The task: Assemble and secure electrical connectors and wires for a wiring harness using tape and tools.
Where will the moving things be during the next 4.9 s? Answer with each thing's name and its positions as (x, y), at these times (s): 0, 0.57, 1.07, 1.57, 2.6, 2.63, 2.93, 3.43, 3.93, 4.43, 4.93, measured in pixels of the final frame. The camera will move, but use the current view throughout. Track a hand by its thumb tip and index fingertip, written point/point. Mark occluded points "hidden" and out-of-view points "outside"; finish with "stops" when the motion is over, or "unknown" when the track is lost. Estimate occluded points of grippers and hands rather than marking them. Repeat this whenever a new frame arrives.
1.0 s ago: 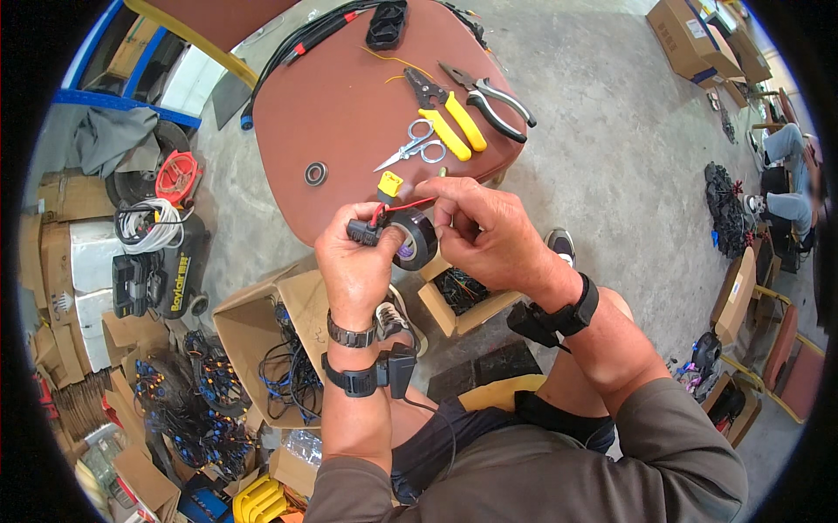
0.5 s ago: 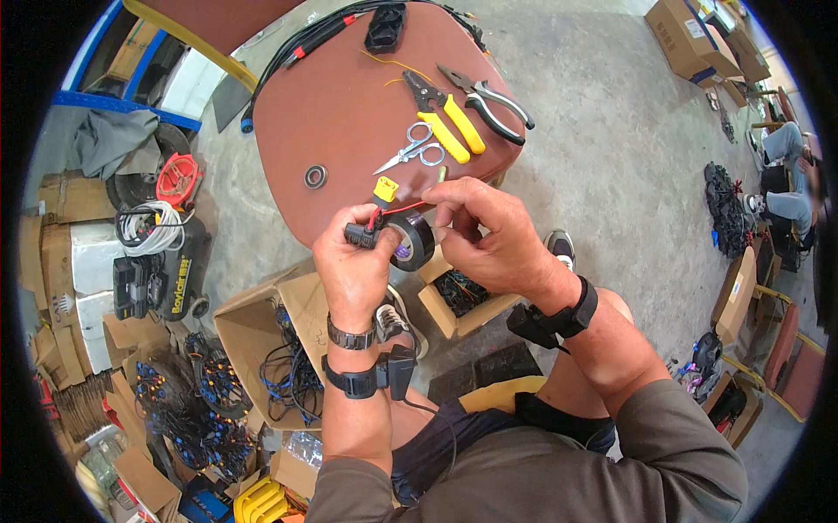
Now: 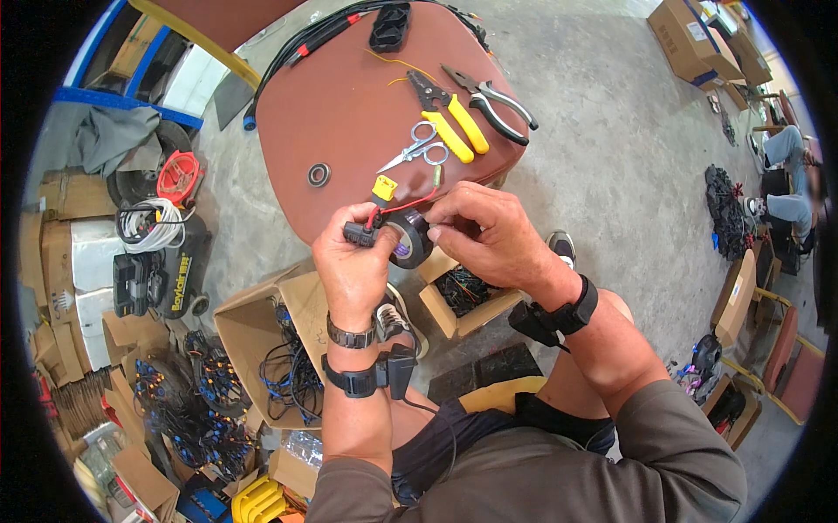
black electrical tape roll: (410, 239) (416, 243) (415, 244) (410, 229) (442, 240) (440, 241) (452, 227) (452, 218) stops
black connector harness with red wires and yellow plug: (367, 229) (374, 230) (373, 226) (365, 221) (375, 215) (376, 215) (367, 206) (412, 206) stops
left hand: (391, 229)/(380, 213) (396, 233)/(388, 213) (397, 233)/(392, 215) (392, 217)/(384, 201) (417, 217)/(403, 211) (419, 216)/(406, 217) (408, 197)/(391, 206) (421, 218)/(413, 194) (423, 218)/(398, 179) (423, 220)/(404, 183) (425, 219)/(396, 175)
right hand: (441, 235)/(440, 221) (447, 234)/(448, 227) (453, 246)/(454, 239) (457, 239)/(456, 206) (466, 258)/(467, 240) (465, 260)/(466, 242) (472, 248)/(467, 234) (471, 223)/(457, 214) (466, 216)/(453, 208) (462, 220)/(455, 206) (461, 221)/(455, 206)

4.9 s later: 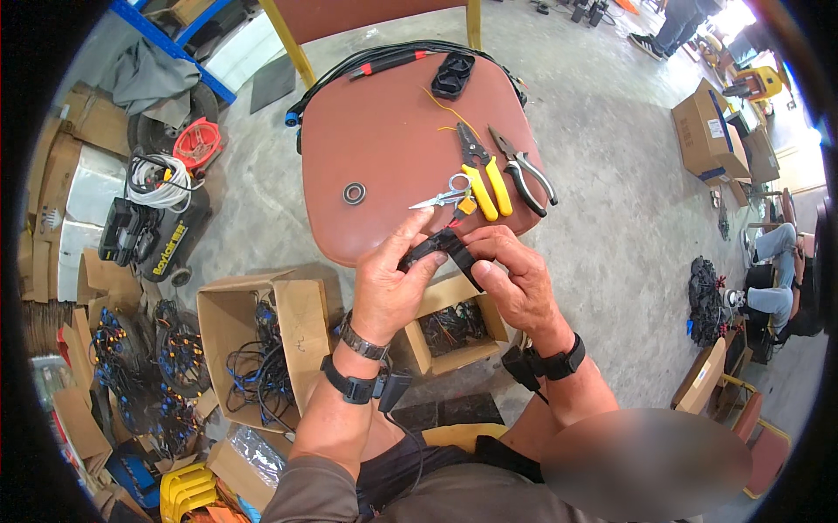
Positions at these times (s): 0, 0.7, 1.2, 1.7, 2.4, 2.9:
black connector harness with red wires and yellow plug: (429, 245) (432, 241) (436, 239) (431, 245) (426, 259) (417, 258)
left hand: (441, 260)/(427, 214) (434, 257)/(432, 216) (430, 258)/(440, 227) (432, 260)/(436, 232) (431, 274)/(429, 250) (428, 269)/(423, 245)
right hand: (477, 269)/(473, 255) (475, 262)/(471, 254) (470, 263)/(469, 256) (467, 268)/(467, 258) (460, 271)/(458, 246) (447, 264)/(458, 251)

